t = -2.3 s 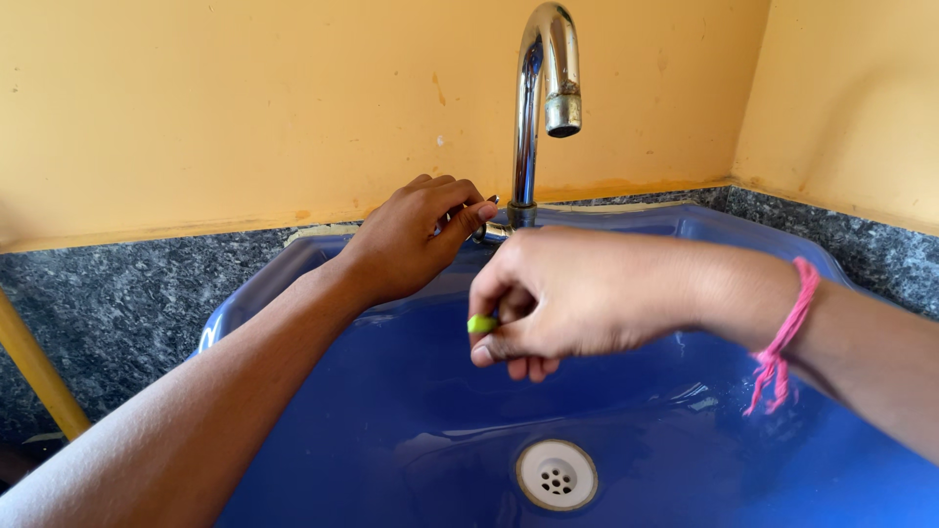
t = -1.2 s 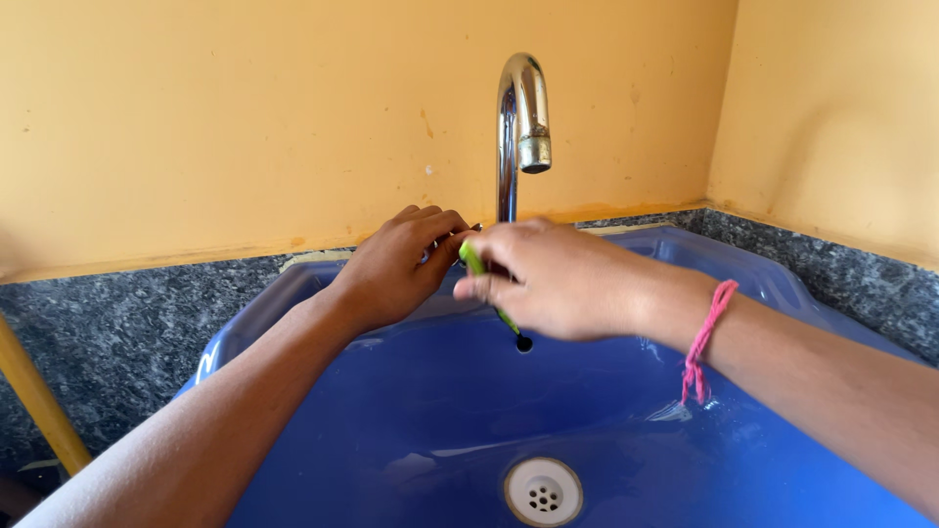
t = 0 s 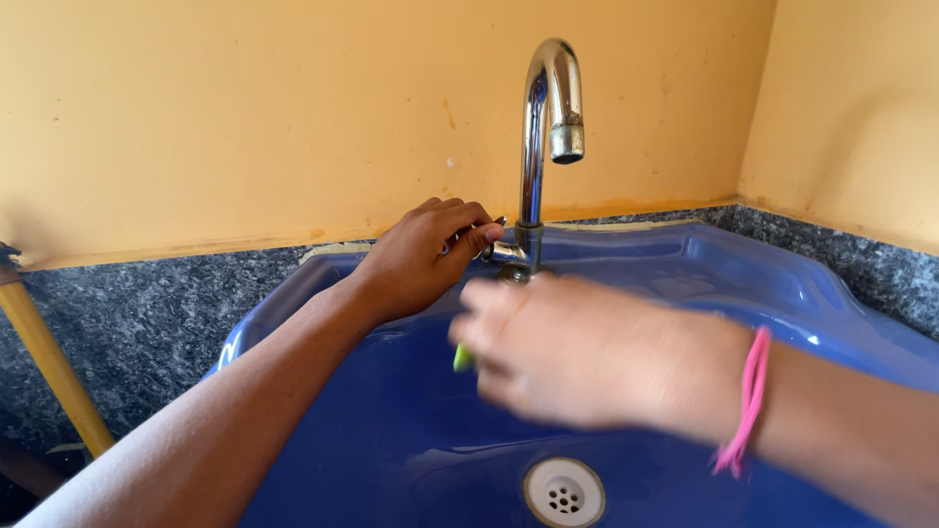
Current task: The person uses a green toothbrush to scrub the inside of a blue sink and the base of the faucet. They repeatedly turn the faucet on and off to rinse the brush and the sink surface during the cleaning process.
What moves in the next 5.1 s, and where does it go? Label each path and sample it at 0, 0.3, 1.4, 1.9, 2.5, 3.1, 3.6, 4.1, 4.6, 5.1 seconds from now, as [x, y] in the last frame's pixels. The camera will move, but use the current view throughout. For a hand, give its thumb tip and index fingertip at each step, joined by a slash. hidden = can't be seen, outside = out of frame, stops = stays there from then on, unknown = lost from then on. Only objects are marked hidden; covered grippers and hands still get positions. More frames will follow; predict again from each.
green toothbrush with black head: [464, 358] [508, 311] [523, 314] [522, 304] [588, 319] [590, 295] [590, 272] [579, 317] [570, 347] [516, 348]
chrome faucet lever handle: [493, 229] [490, 237] [499, 233] [501, 233] [506, 229] [499, 213] [501, 231] [504, 240] [507, 245] [514, 253]
left hand: [497, 231]/[486, 238] [496, 236]/[484, 242] [481, 240]/[485, 241] [487, 236]/[490, 234] [485, 249]/[490, 236] [499, 221]/[476, 242] [502, 233]/[488, 230] [504, 237]/[497, 230] [497, 245]/[491, 235] [494, 217]/[476, 236]
right hand: [486, 373]/[489, 347] [501, 353]/[499, 346] [481, 312]/[485, 308] [499, 277]/[503, 276] [550, 286]/[555, 276] [580, 252]/[580, 272] [608, 215]/[595, 235] [565, 282]/[567, 286] [529, 339]/[534, 331] [512, 340]/[537, 305]

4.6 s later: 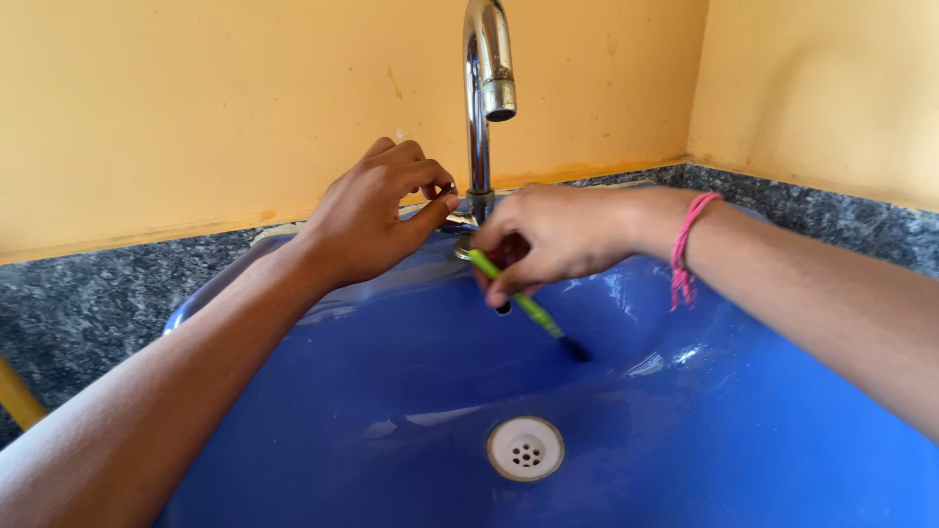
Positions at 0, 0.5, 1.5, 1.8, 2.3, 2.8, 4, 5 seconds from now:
green toothbrush with black head: [528, 305] [472, 309] [442, 332] [424, 315] [456, 320] [467, 309] [424, 323] [481, 312]
left hand: [447, 205]/[442, 196] [442, 174]/[427, 198] [411, 147]/[402, 190] [412, 155]/[399, 197] [409, 161]/[399, 200] [421, 178]/[406, 210] [419, 190]/[405, 214] [426, 193]/[413, 218]
right hand: [486, 300]/[492, 292] [467, 301]/[492, 264] [416, 301]/[446, 249] [419, 288]/[460, 253] [440, 297]/[457, 281] [452, 294]/[463, 284] [428, 279]/[464, 235] [490, 278]/[511, 255]

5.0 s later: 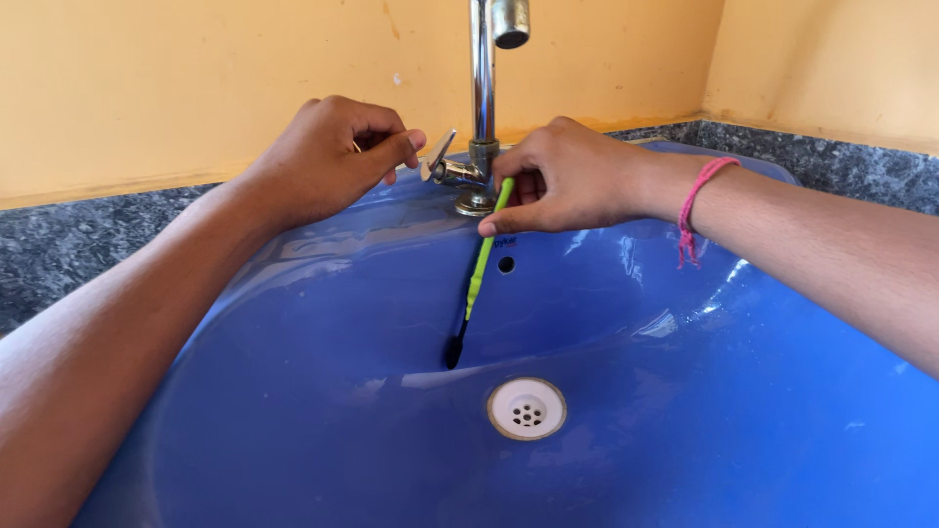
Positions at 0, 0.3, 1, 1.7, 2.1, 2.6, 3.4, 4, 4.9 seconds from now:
green toothbrush with black head: [478, 273] [474, 248] [438, 224] [435, 200] [427, 225] [374, 283] [373, 273] [330, 325] [369, 319]
left hand: [420, 142]/[406, 172] [495, 235]/[459, 220] [468, 211]/[449, 186] [443, 198]/[419, 156] [426, 215]/[406, 171] [388, 247]/[369, 211] [366, 258]/[341, 215] [330, 275]/[293, 244] [373, 283]/[341, 254]
right hand: [488, 236]/[512, 214] [484, 196]/[494, 189] [522, 158]/[557, 184] [533, 174]/[563, 194] [535, 175]/[566, 193] [531, 174]/[558, 191] [525, 173]/[552, 190] [513, 156]/[542, 172] [519, 159]/[551, 174]

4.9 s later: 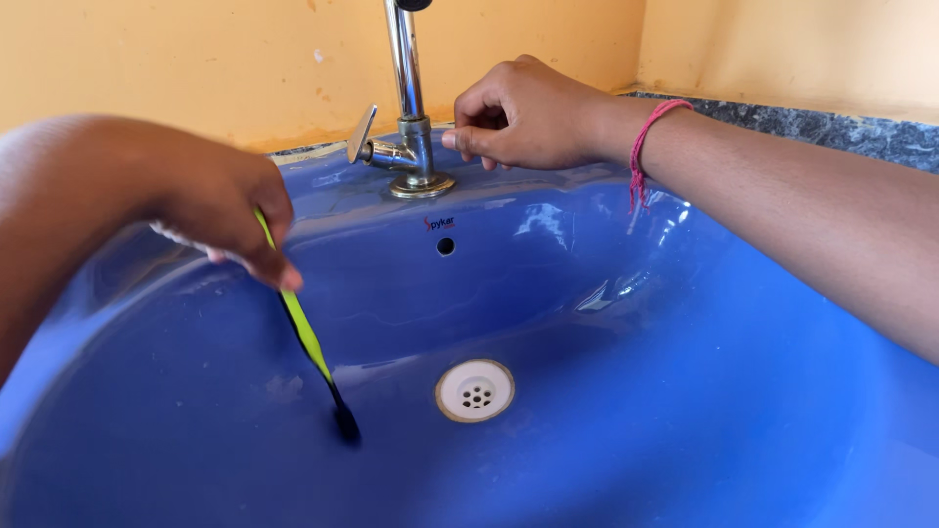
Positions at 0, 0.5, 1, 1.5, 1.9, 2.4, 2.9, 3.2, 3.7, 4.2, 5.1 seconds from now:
green toothbrush with black head: [301, 323] [388, 257] [381, 172] [370, 281] [393, 259] [433, 242] [449, 249] [467, 264] [495, 192] [499, 225] [532, 261]
left hand: [300, 284]/[264, 255] [383, 239]/[357, 198] [362, 177]/[320, 144] [377, 259]/[352, 215] [387, 240]/[365, 203] [429, 232]/[396, 192] [445, 221]/[404, 188] [462, 239]/[419, 212] [470, 186]/[415, 179] [470, 216]/[410, 208] [495, 259]/[448, 245]
right hand: [445, 143]/[481, 158] [443, 145]/[478, 160] [444, 152]/[474, 165] [452, 154]/[481, 167] [455, 154]/[486, 168] [456, 154]/[482, 170] [457, 153]/[484, 168] [459, 151]/[486, 166] [464, 152]/[486, 165] stops

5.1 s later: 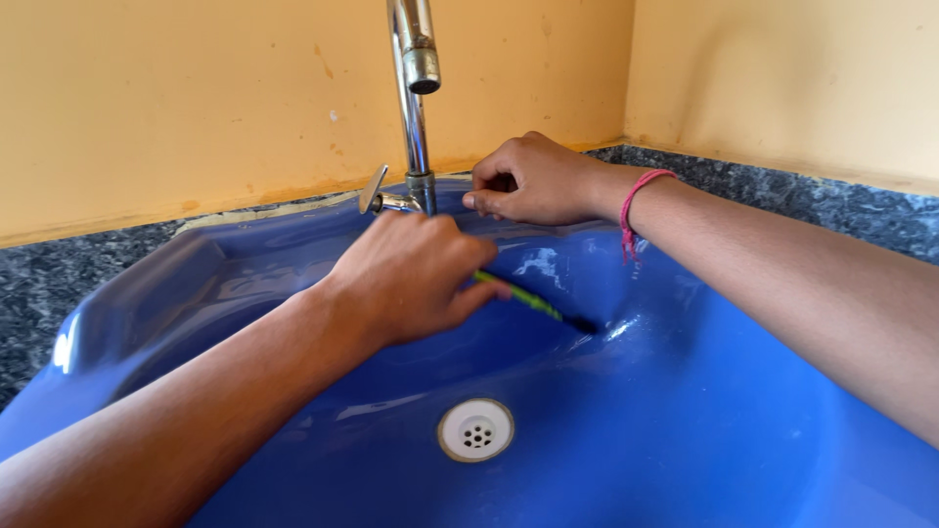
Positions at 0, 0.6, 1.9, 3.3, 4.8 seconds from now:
green toothbrush with black head: [531, 299] [521, 326] [410, 415] [451, 224] [452, 269]
left hand: [497, 298]/[455, 284] [500, 328]/[445, 338] [365, 398]/[299, 394] [390, 170]/[383, 167] [378, 177]/[382, 178]
right hand: [467, 204]/[492, 209] [468, 203]/[491, 210] [453, 217]/[477, 223] [444, 227]/[402, 155] [437, 248]/[445, 203]

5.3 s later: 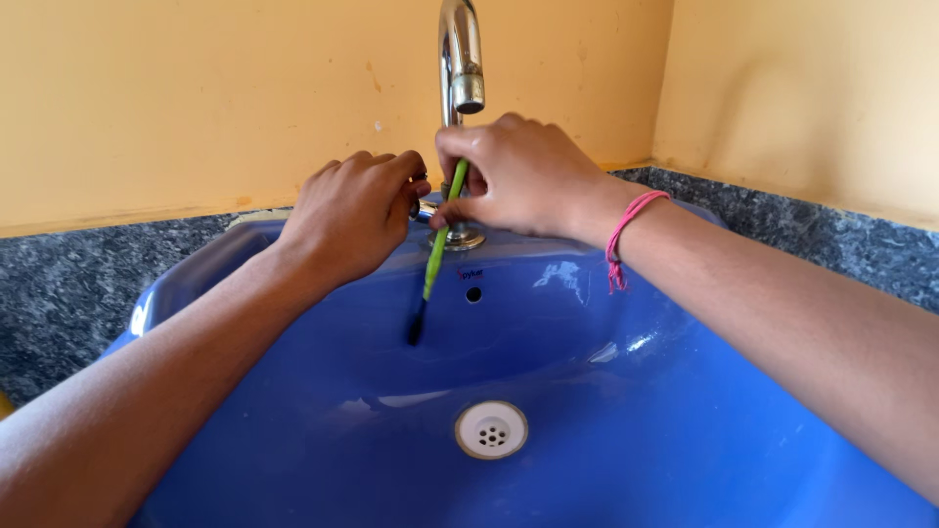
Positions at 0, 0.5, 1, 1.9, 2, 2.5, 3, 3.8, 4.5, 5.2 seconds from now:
green toothbrush with black head: [437, 252] [430, 297] [375, 301] [577, 271] [568, 237] [491, 288] [496, 337] [394, 323] [440, 313] [453, 305]
right hand: [439, 238]/[463, 191] [436, 272]/[456, 218] [392, 279]/[437, 235] [548, 236]/[562, 203] [519, 190]/[534, 167] [462, 262]/[492, 248] [478, 299]/[514, 279] [415, 293]/[454, 258] [421, 289]/[449, 240] [442, 278]/[478, 237]

